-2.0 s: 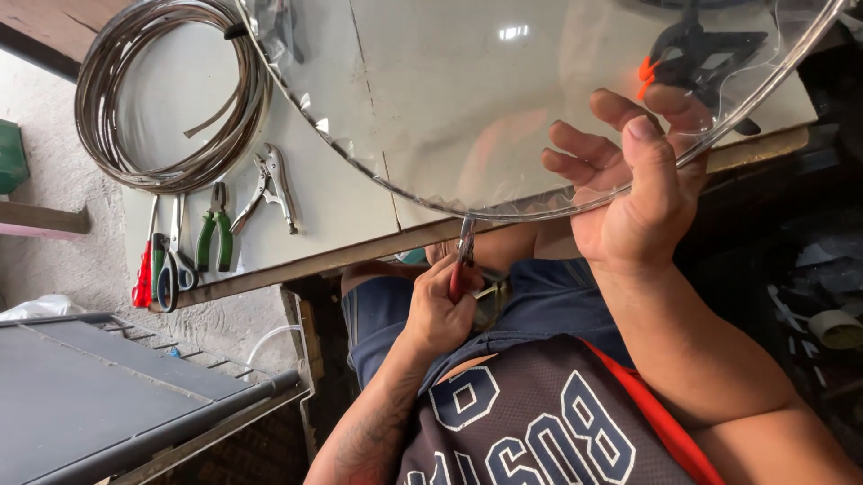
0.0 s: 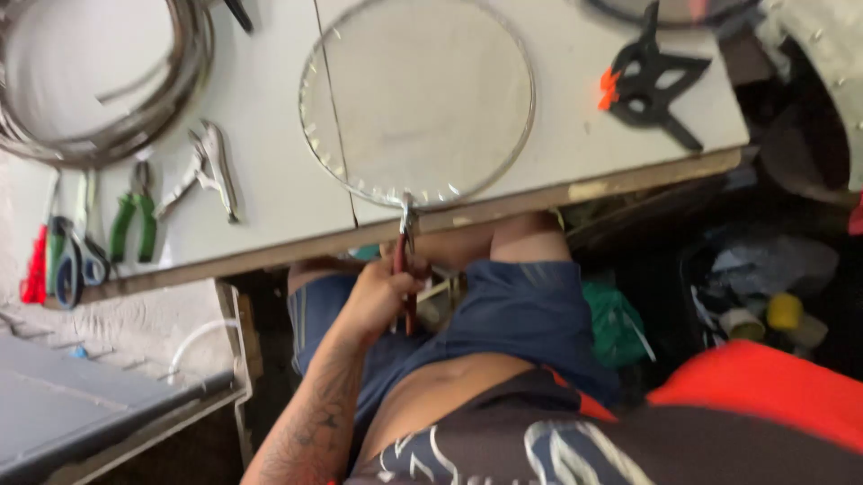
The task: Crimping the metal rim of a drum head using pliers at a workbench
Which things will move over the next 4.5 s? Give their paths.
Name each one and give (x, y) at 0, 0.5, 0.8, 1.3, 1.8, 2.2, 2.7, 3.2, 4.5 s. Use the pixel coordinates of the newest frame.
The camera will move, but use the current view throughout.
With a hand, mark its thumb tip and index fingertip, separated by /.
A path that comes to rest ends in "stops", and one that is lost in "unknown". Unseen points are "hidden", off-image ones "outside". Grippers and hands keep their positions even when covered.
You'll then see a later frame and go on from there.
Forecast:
clear drum head with metal rim: (417, 97) (417, 97) (417, 97) (417, 97) (399, 112) (414, 111) (463, 108) (503, 104) (511, 107)
red-handled slip-joint pliers: (405, 259) (405, 266) (405, 266) (402, 270) (406, 277) (403, 277) (404, 279) (403, 278) (420, 278)
left hand: (423, 281)/(426, 269) (425, 298)/(429, 278) (425, 298)/(429, 278) (413, 304)/(424, 287) (414, 311)/(427, 292) (410, 317)/(423, 297) (406, 315)/(425, 289) (399, 316)/(409, 313) (415, 314)/(428, 311)

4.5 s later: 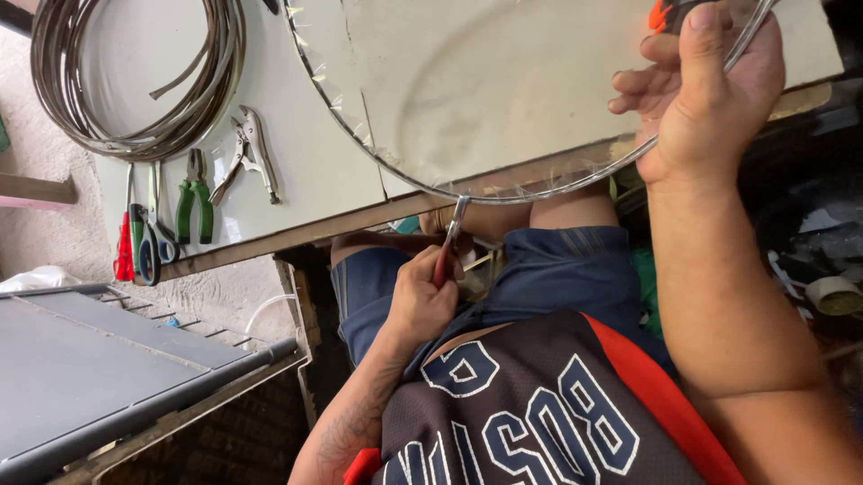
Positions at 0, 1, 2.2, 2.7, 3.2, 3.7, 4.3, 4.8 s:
clear drum head with metal rim: (519, 61) (512, 59) (524, 62) (496, 67) (510, 66) (527, 59) (512, 65) (505, 66)
left hand: (444, 285)/(456, 282) (453, 284)/(462, 283) (450, 282)/(472, 258) (454, 266)/(472, 255) (450, 273)/(465, 267) (450, 277)/(453, 278) (444, 270)/(462, 260) (451, 252)/(454, 258)
right hand: (704, 4)/(700, 20) (690, 28)/(690, 38) (725, 8)/(696, 25) (685, 27)/(666, 40) (703, 36)/(674, 47) (763, 29)/(743, 41) (779, 31)/(745, 42) (713, 37)/(681, 48)

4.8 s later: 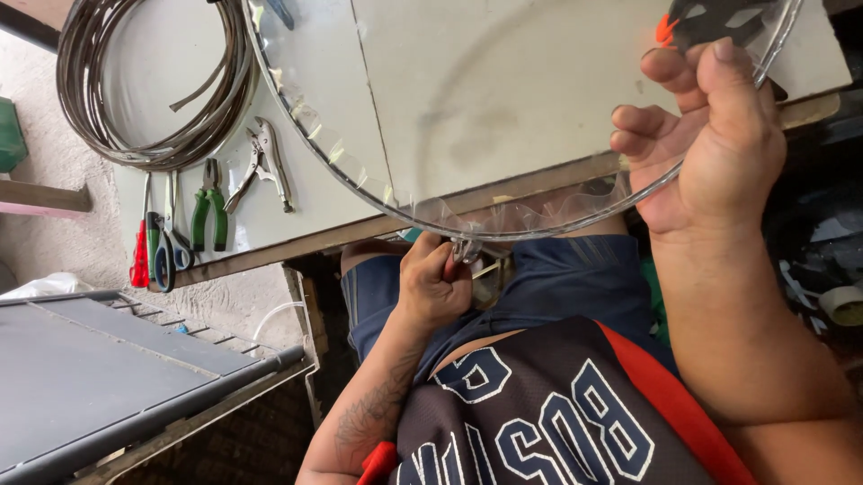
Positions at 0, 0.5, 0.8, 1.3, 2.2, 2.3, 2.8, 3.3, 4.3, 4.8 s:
clear drum head with metal rim: (515, 78) (491, 77) (521, 61) (551, 48) (555, 57) (552, 59) (553, 64) (564, 65) (552, 74) (596, 61)
red-handled slip-joint pliers: (458, 259) (452, 275) (437, 265) (448, 256) (466, 258) (469, 257) (461, 258) (457, 256) (456, 261) (437, 267)
left hand: (460, 258)/(462, 265) (449, 281)/(445, 296) (439, 286)/(456, 275) (450, 291)/(464, 283) (462, 292)/(480, 277) (466, 291)/(482, 279) (460, 291)/(479, 275) (456, 290)/(462, 286) (450, 291)/(466, 271) (439, 305)/(449, 289)
right hand: (717, 50)/(686, 60) (764, 14)/(695, 26) (730, 13)/outside (747, 30)/outside (715, 63)/(740, 30) (706, 68)/(729, 37) (705, 75)/(729, 42) (701, 90)/(722, 60) (735, 91)/(718, 52) (807, 15)/outside

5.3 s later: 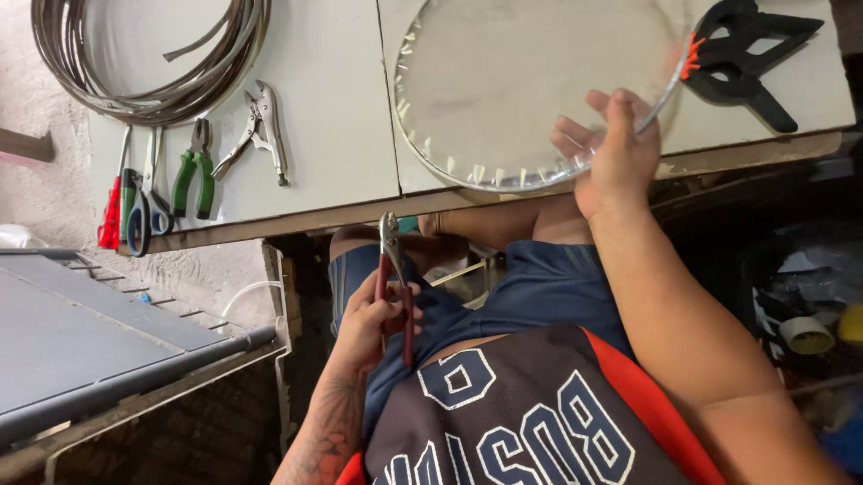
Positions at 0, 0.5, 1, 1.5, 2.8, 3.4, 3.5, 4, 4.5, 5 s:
clear drum head with metal rim: (539, 78) (491, 74) (491, 74) (491, 74) (491, 74) (493, 61) (504, 74) (574, 119) (601, 91) (616, 103)
red-handled slip-joint pliers: (392, 280) (469, 272) (501, 251) (490, 251) (460, 286) (442, 268) (412, 261) (410, 256) (431, 255) (444, 258)
left hand: (397, 310)/(405, 272) (441, 308)/(493, 277) (485, 291)/(483, 282) (461, 272)/(451, 276) (444, 282)/(457, 296) (457, 298)/(445, 284) (431, 291)/(417, 277) (431, 282)/(434, 286) (432, 297)/(452, 270) (434, 300)/(458, 280)
right hand: (620, 93)/(616, 96) (517, 225)/(491, 168) (498, 191)/(505, 229) (478, 210)/(498, 247) (432, 282)/(463, 280) (581, 101)/(629, 93) (592, 118)/(633, 109) (648, 175)/(663, 166) (798, 99)/(808, 79) (803, 117)/(818, 94)

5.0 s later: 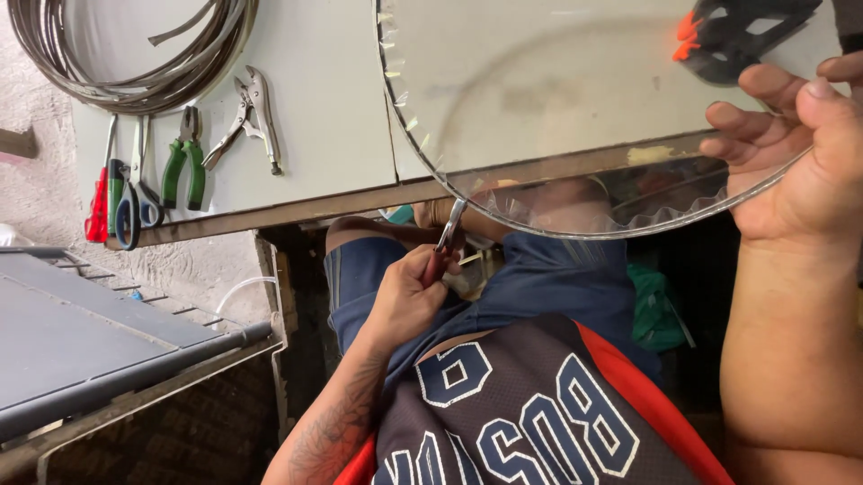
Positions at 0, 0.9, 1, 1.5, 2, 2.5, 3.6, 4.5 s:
clear drum head with metal rim: (620, 81) (620, 85) (620, 87) (621, 83) (599, 94) (602, 97) (595, 100) (638, 77)
red-handled slip-joint pliers: (444, 247) (446, 250) (446, 251) (454, 251) (452, 272) (456, 282) (462, 290) (459, 260)
left hand: (435, 289)/(458, 268) (430, 289)/(437, 288) (430, 288)/(435, 287) (436, 288)/(440, 288) (441, 290)/(447, 287) (447, 297)/(456, 292) (451, 295)/(449, 305) (449, 293)/(464, 285)
right hand: (809, 93)/(824, 70) (800, 105)/(813, 86) (797, 107)/(810, 85) (778, 109)/(802, 83) (759, 106)/(763, 94) (765, 108)/(771, 92) (771, 116)/(777, 98) (838, 130)/(838, 101)

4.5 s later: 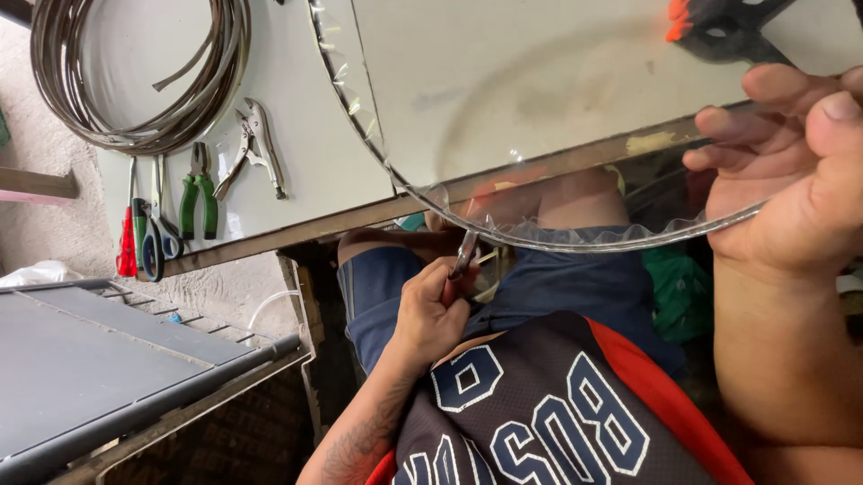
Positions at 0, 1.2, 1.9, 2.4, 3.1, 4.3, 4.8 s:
clear drum head with metal rim: (593, 84) (599, 76) (573, 79) (552, 76) (551, 74) (546, 74) (532, 77)
red-handled slip-joint pliers: (458, 269) (475, 264) (449, 265) (454, 264) (450, 261) (450, 261) (444, 276)
left hand: (451, 302)/(465, 293) (465, 304)/(453, 305) (437, 293)/(428, 298) (442, 289)/(437, 296) (446, 286)/(449, 288) (444, 288)/(462, 270) (443, 287)/(441, 292)
right hand: (828, 109)/(830, 75) (780, 123)/(807, 98) (856, 123)/(805, 69) (849, 60)/(835, 33) (833, 69)/(820, 41) (795, 80)/(790, 67) (740, 69)/(740, 48)

